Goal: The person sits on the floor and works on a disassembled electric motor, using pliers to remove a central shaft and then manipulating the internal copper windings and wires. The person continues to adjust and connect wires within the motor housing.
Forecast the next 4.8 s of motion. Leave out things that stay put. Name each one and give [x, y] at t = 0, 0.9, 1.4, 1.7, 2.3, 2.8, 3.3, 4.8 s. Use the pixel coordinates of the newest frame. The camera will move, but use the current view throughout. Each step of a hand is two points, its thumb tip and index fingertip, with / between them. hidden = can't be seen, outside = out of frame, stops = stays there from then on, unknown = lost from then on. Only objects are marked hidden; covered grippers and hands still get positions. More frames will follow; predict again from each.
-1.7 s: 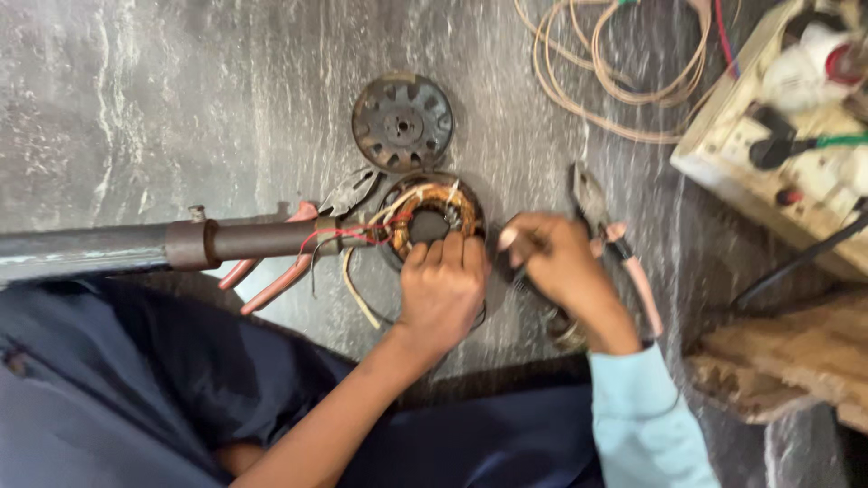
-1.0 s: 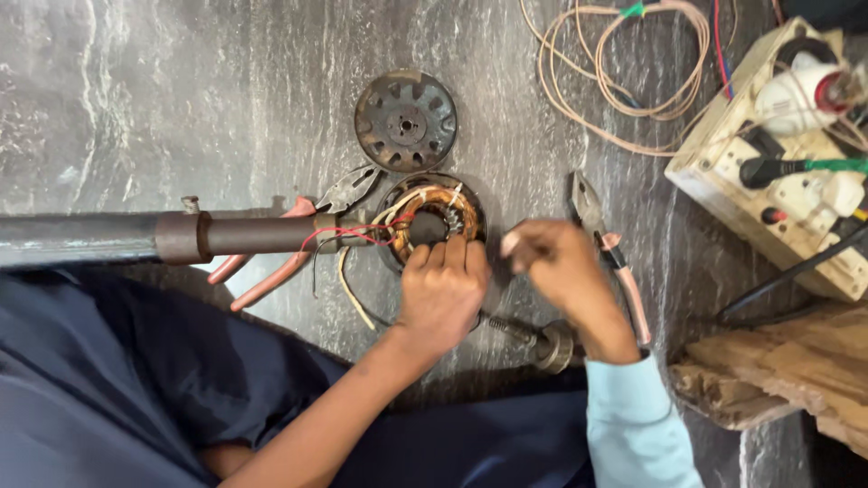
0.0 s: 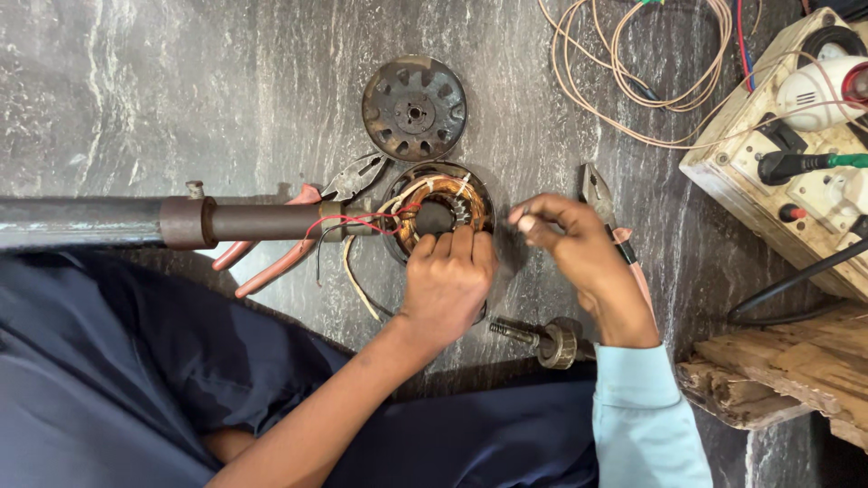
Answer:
small thin metal blade: [528, 220] [510, 212] [504, 231] [505, 240] [505, 237] [516, 226] [504, 235] [514, 236]
right hand: [522, 224]/[514, 219] [517, 220]/[523, 213] [499, 244]/[495, 252] [502, 243]/[503, 251] [497, 239]/[499, 247] [512, 228]/[518, 231] [498, 244]/[501, 244] [507, 242]/[512, 242]

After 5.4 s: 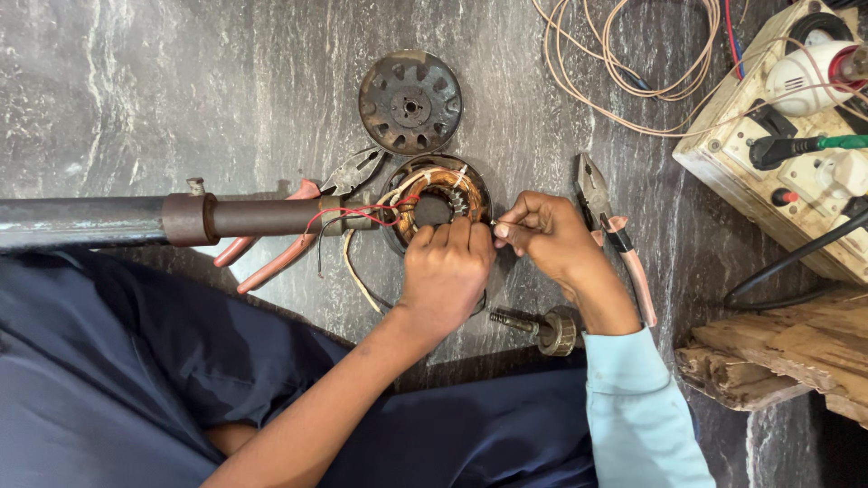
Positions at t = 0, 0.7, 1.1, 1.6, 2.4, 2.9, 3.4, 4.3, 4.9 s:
right hand: [497, 229]/[501, 229] [501, 227]/[504, 230] [506, 221]/[505, 222] [507, 221]/[512, 222] [499, 226]/[503, 228] [496, 230]/[497, 228] [499, 230]/[501, 228] [497, 230]/[500, 228] [513, 219]/[510, 217]

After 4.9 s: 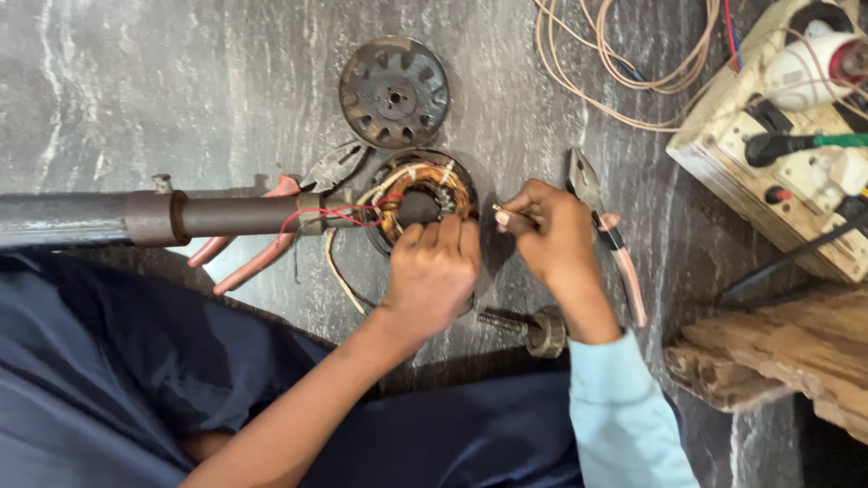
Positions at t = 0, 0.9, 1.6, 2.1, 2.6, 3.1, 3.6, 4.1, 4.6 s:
small thin metal blade: [505, 210] [501, 216] [491, 224] [493, 219] [498, 215] [501, 213] [513, 205] [513, 211] [499, 220]
left hand: [462, 259]/[460, 247] [459, 255]/[460, 247] [471, 243]/[462, 249] [468, 251]/[464, 246] [457, 260]/[457, 252] stops
right hand: [507, 215]/[504, 213] [509, 220]/[504, 219] [494, 230]/[498, 229] [497, 223]/[499, 225] [497, 217]/[498, 215] [507, 223]/[508, 219] [516, 215]/[515, 211] [521, 224]/[514, 218] [507, 227]/[505, 226]

